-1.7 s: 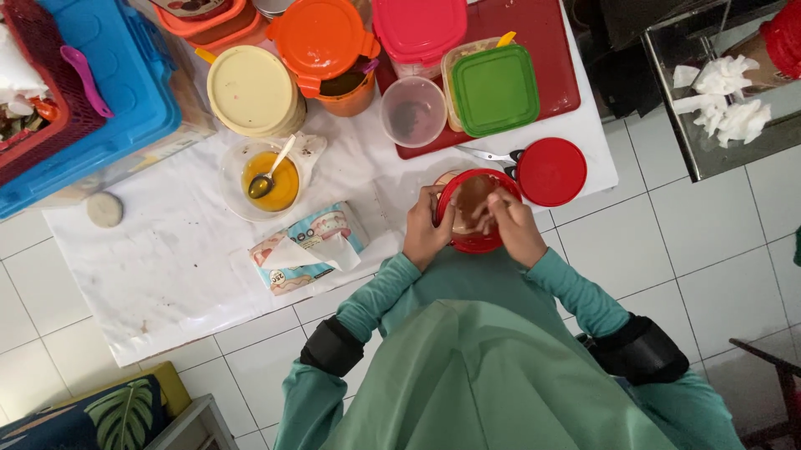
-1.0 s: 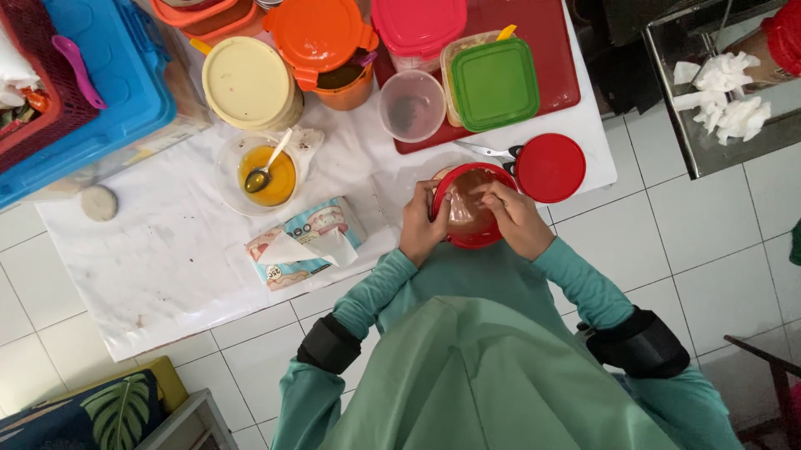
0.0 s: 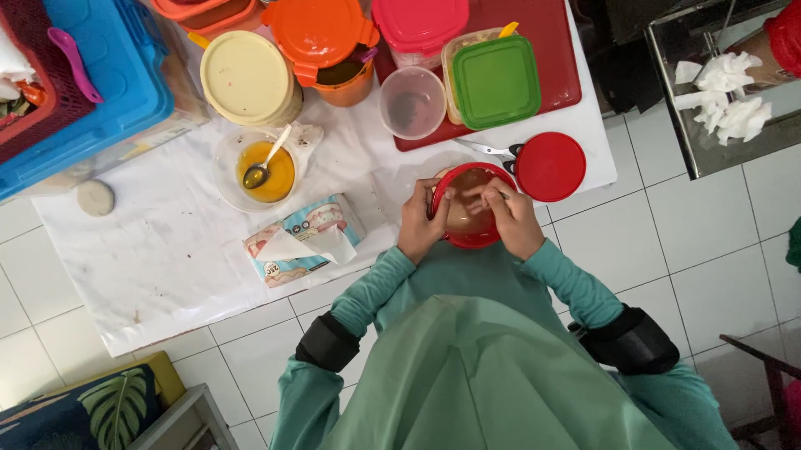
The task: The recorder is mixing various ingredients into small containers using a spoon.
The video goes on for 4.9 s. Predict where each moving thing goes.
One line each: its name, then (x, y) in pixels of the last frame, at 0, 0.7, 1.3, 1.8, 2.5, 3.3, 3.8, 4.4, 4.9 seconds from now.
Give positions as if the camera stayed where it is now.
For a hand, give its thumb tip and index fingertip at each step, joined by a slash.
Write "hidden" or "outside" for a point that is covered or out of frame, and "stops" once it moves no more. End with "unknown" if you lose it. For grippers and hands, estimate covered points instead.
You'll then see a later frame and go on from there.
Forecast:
right hand: (488, 190)/(483, 202) (476, 205)/(482, 203) (495, 202)/(490, 199) (505, 216)/(502, 202) (536, 226)/(522, 209) (531, 226)/(509, 205) (516, 222)/(510, 205) (531, 221)/(511, 204) (528, 221)/(511, 206)

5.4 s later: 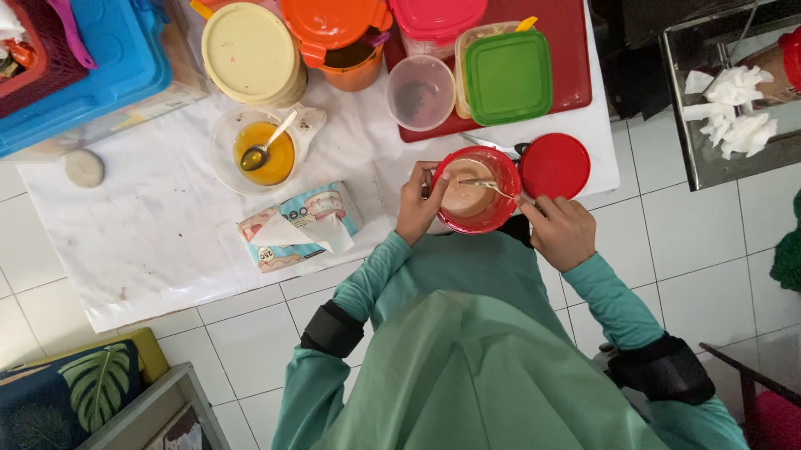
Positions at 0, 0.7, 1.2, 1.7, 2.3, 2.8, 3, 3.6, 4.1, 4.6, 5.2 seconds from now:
red-rimmed mixing container: (476, 190) (477, 189) (477, 185) (479, 185) (477, 185) (481, 188) (485, 189) (487, 170) stops
metal stirring utensil: (491, 186) hidden hidden hidden hidden hidden hidden hidden hidden hidden (484, 167)
right hand: (518, 218)/(521, 200) (487, 208)/(469, 191) (492, 204)/(489, 200) (487, 212)/(485, 204) (485, 212)/(484, 206) (479, 211)/(480, 209) (482, 207)/(476, 196) (494, 182)/(494, 184) (503, 177)/(504, 178) (505, 175)/(500, 168) (493, 181)/(501, 179)

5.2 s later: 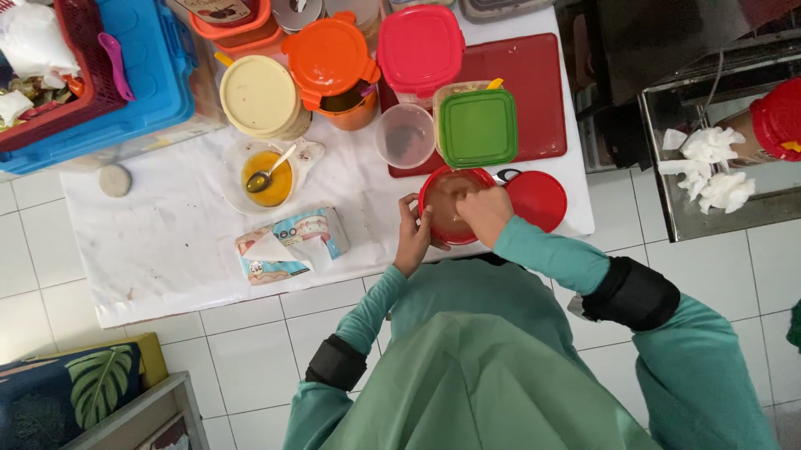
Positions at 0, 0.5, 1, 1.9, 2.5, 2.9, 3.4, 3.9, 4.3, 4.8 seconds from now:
metal stirring utensil: (456, 200) hidden hidden hidden hidden (470, 214) hidden hidden hidden hidden
right hand: (463, 213)/(471, 212) (471, 203)/(466, 190) (461, 219)/(456, 208) (467, 212)/(467, 194) (466, 213)/(466, 208) (481, 198)/(479, 194) (464, 209)/(461, 198) (476, 206)/(478, 208) (470, 207)/(470, 191) (466, 216)/(468, 216)

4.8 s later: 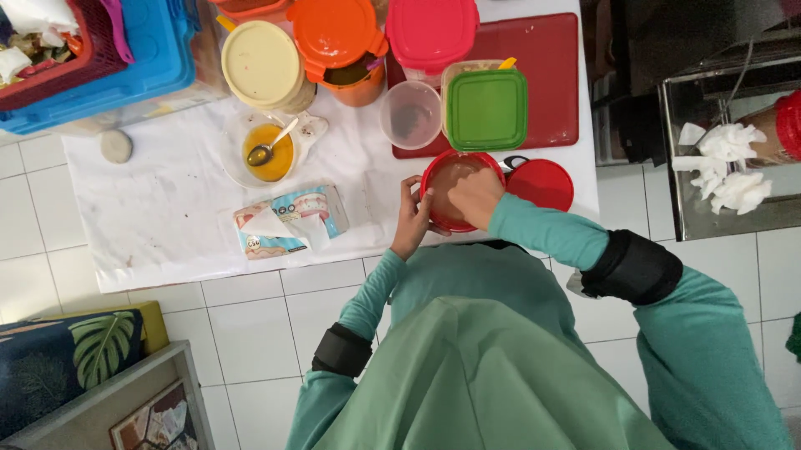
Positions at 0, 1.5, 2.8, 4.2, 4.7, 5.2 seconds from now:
right hand: (464, 204)/(466, 204) (473, 195)/(477, 191) (474, 204)/(472, 203) (469, 203)/(467, 199) (460, 198)/(460, 188) (459, 200)/(457, 194)

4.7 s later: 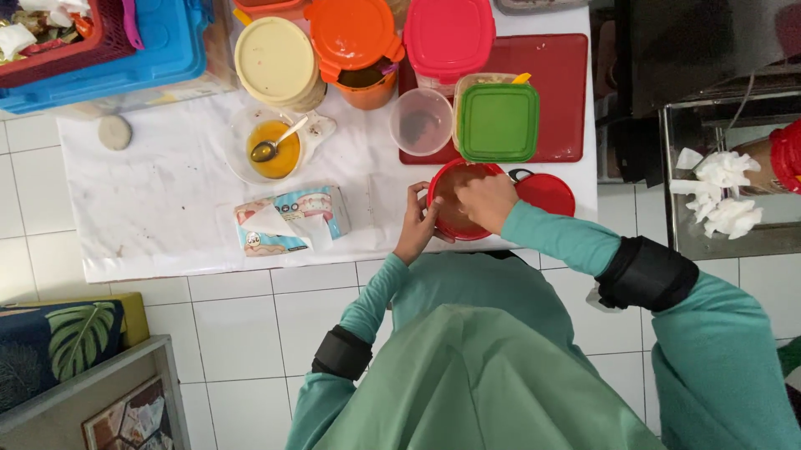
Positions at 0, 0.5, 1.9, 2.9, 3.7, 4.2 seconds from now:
round red lid: (546, 199) (546, 199) (546, 199) (546, 199) (546, 199) (544, 215)
right hand: (467, 206)/(467, 197) (465, 209)/(464, 202) (481, 223)/(478, 218) (484, 197)/(483, 189) (554, 170)/(546, 152) (578, 208)/(584, 196)

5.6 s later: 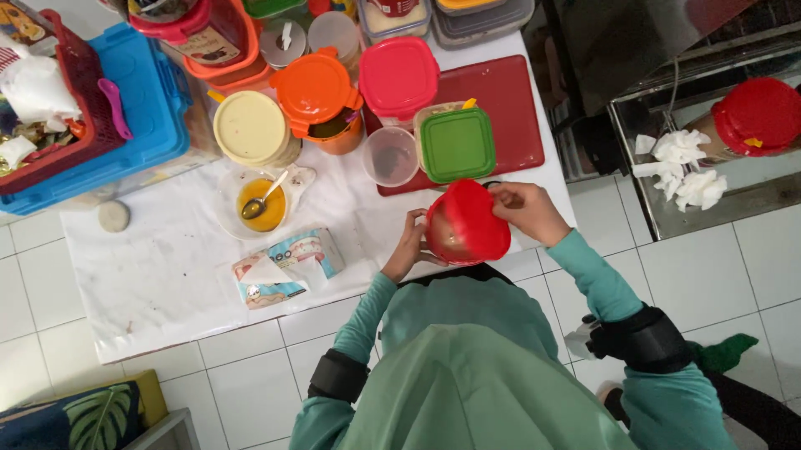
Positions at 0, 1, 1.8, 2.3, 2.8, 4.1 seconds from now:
red-rimmed mixing container: (459, 230) (511, 209) (523, 98) (530, 62) stops
round red lid: (479, 220) (516, 207) (525, 86) (533, 53) stops
square container with green lid: (456, 144) (456, 144) (456, 144) (478, 147) (483, 131) (473, 130)
left hand: (430, 225)/(428, 214) (486, 217)/(477, 195) (514, 199)/(515, 187) (474, 179)/(478, 172) (473, 170)/(485, 169) (347, 140)/(332, 144)
right hand: (493, 210)/(486, 194) (538, 182)/(537, 185) (549, 60)/(550, 64) (596, 42)/(586, 52) (509, 130)/(519, 116) (479, 134)/(493, 125)

